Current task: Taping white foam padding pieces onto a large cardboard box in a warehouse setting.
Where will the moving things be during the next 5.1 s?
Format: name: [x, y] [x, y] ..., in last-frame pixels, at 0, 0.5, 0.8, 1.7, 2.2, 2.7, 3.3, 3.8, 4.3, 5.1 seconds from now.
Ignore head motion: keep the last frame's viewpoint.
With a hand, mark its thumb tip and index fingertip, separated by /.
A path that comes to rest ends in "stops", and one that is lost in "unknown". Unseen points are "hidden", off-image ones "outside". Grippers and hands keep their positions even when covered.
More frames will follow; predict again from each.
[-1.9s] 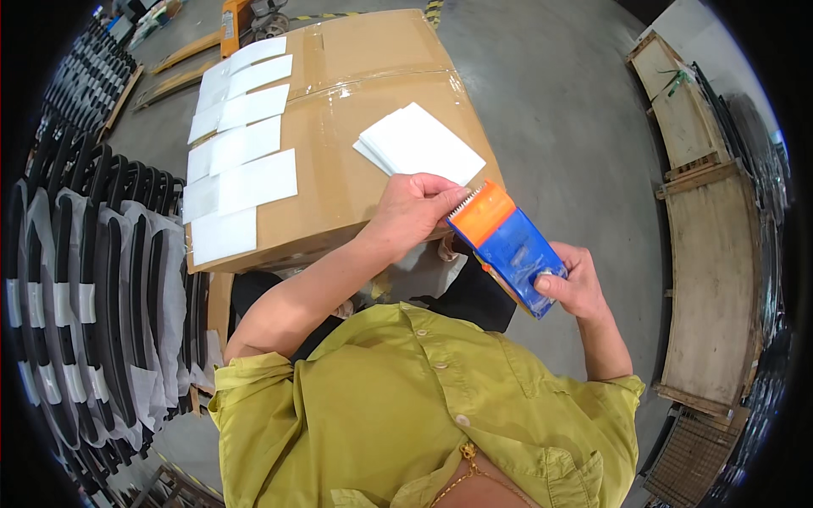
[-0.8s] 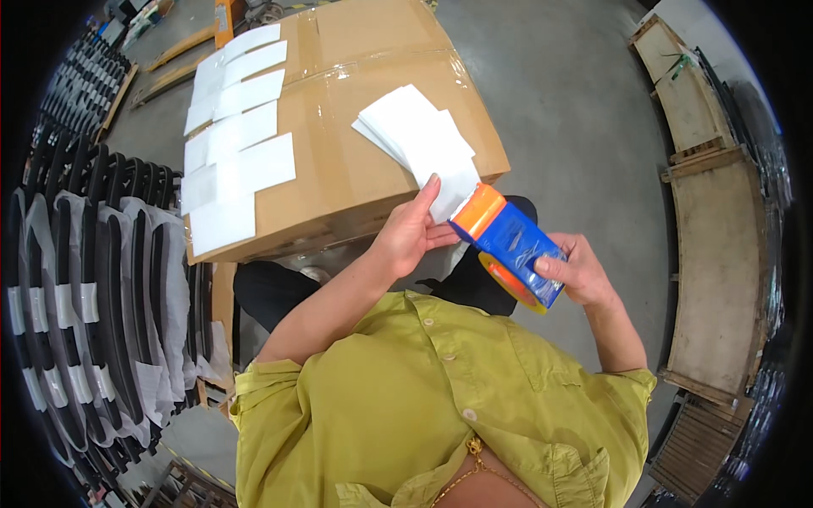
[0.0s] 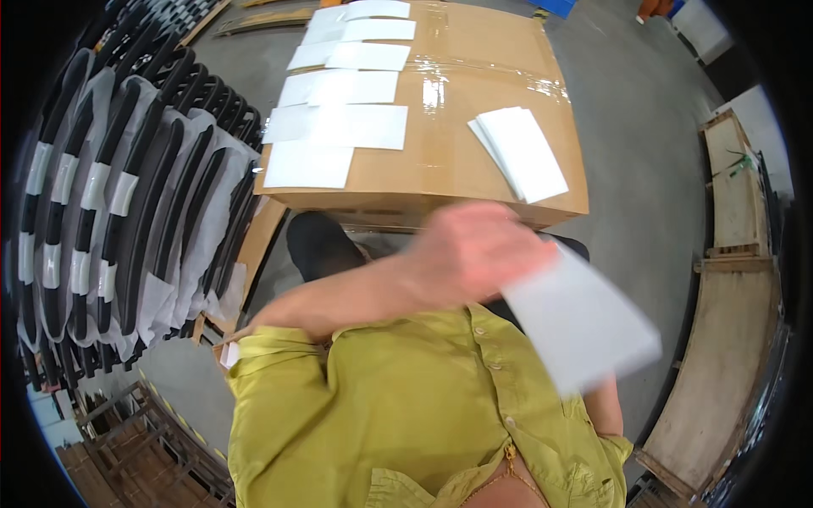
blue and orange tape dispenser: [554, 295] [543, 290] [541, 294] [533, 297] [533, 297] [550, 290] [574, 290] [573, 282] [584, 246] [567, 298]
white foam sheet: [578, 317] [381, 173] [377, 162] stops
white foam sheet: [528, 155] [528, 155] [528, 155] [528, 155] [528, 155] [528, 155] [528, 155] [528, 155] [528, 155] [503, 145]
left hand: [511, 273]/[537, 265] [367, 197]/[353, 153] [381, 204]/[348, 153] [377, 192]/[394, 164] [385, 192]/[399, 174] [448, 179]/[459, 181] [559, 225]/[561, 238] [546, 197]/[543, 201] [516, 124]/[513, 98] [533, 184]/[530, 175]
right hand: [571, 301]/[561, 304] [561, 307]/[548, 304] [556, 309]/[543, 307] [549, 315]/[536, 310] [549, 317]/[538, 315] [565, 320]/[554, 308] [576, 340]/[578, 313] [581, 328]/[580, 305] [599, 264]/[583, 263] [572, 337]/[567, 322]

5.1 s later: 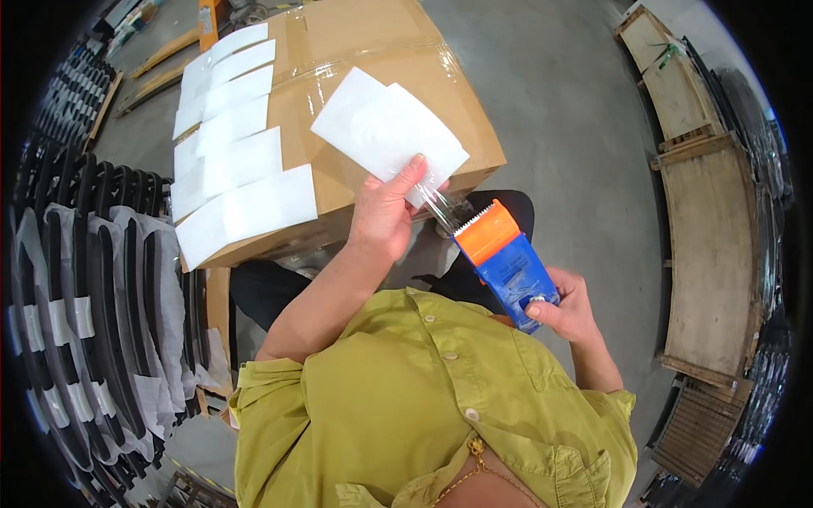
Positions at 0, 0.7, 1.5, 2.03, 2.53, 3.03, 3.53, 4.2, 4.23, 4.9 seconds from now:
blue and orange tape dispenser: [507, 263] [517, 247] [515, 254] [515, 219] [510, 239] [523, 231] [502, 208] [506, 267] [506, 267] [497, 251]
white foam sheet: [384, 132] outside [292, 26] [284, 21] stops
white foam sheet: [434, 124] [434, 124] [434, 124] [434, 124] [434, 124] [434, 124] [434, 124] [397, 112] [427, 119] [293, 35]
left hand: [425, 162]/[422, 151] [290, 24]/[290, 0] [280, 34]/[273, 25] [481, 156]/[488, 163] [461, 173]/[473, 185] [409, 102]/[408, 98] [374, 124]/[366, 123] [443, 177]/[447, 177] [457, 192]/[460, 193] [271, 53]/[268, 36]
right hand: [525, 304]/[518, 286] [536, 257]/[524, 261] [530, 272]/[523, 275] [538, 263]/[533, 239] [540, 285]/[536, 259] [547, 261]/[538, 250] [519, 221]/[508, 221] [529, 295]/[517, 283] [531, 293]/[517, 282] [513, 259]/[500, 265]

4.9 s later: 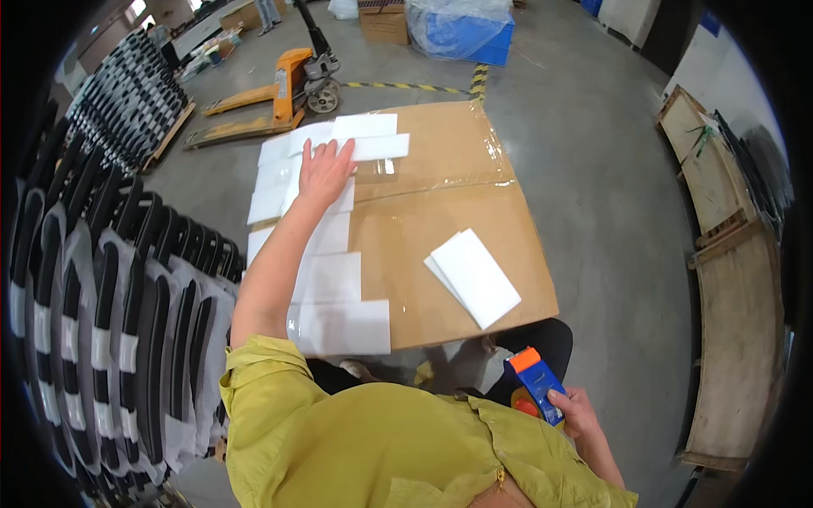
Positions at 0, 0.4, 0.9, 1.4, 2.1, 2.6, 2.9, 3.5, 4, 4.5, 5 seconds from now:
blue and orange tape dispenser: [537, 384] [530, 383] [549, 383] [544, 404] [547, 369] [536, 388] [532, 403] [537, 389] [525, 392] [531, 393] [541, 400]
white foam sheet: [478, 278] [478, 278] [478, 278] [478, 278] [478, 278] [481, 306] [466, 289] [506, 295] [364, 182] [365, 189] [365, 189]
left hand: [353, 163]/[350, 142] [362, 169]/[352, 155] [506, 298]/[506, 287] [508, 343]/[525, 373] [480, 255]/[471, 241] [467, 344]/[478, 358] [489, 326]/[493, 318] [423, 305]/[447, 279] [351, 201]/[348, 182] [364, 189]/[361, 173] [503, 356]/[507, 364]
right hand: [550, 393]/[538, 394] [544, 397]/[535, 400] [563, 421]/[560, 401] [558, 445]/[558, 421] [561, 390]/[553, 380] [553, 406]/[541, 397] [543, 433]/[539, 420] [553, 393]/[542, 397] [537, 401]/[529, 402] [545, 411]/[536, 403] [553, 438]/[553, 420]

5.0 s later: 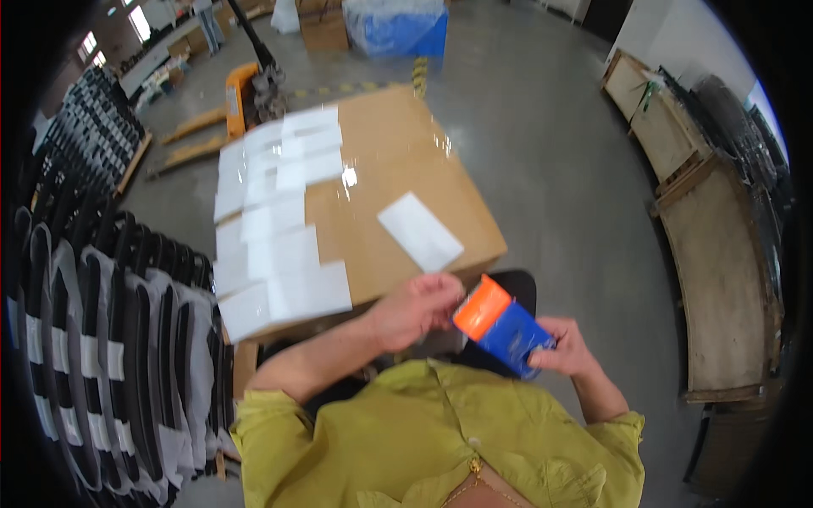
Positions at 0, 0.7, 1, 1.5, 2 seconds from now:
blue and orange tape dispenser: [504, 326] [522, 330] [481, 288] [492, 338] [503, 353]
white foam sheet: [420, 232] [420, 232] [420, 232] [434, 270] [531, 342]
left hand: [453, 284]/[460, 293] [418, 226]/[416, 235] [394, 204]/[385, 190] [436, 288]/[456, 298] [481, 334]/[490, 327]
right hand: [526, 361]/[523, 347] [543, 353]/[533, 342] [495, 300]/[490, 301] [510, 354]/[505, 351] [520, 359]/[515, 356]

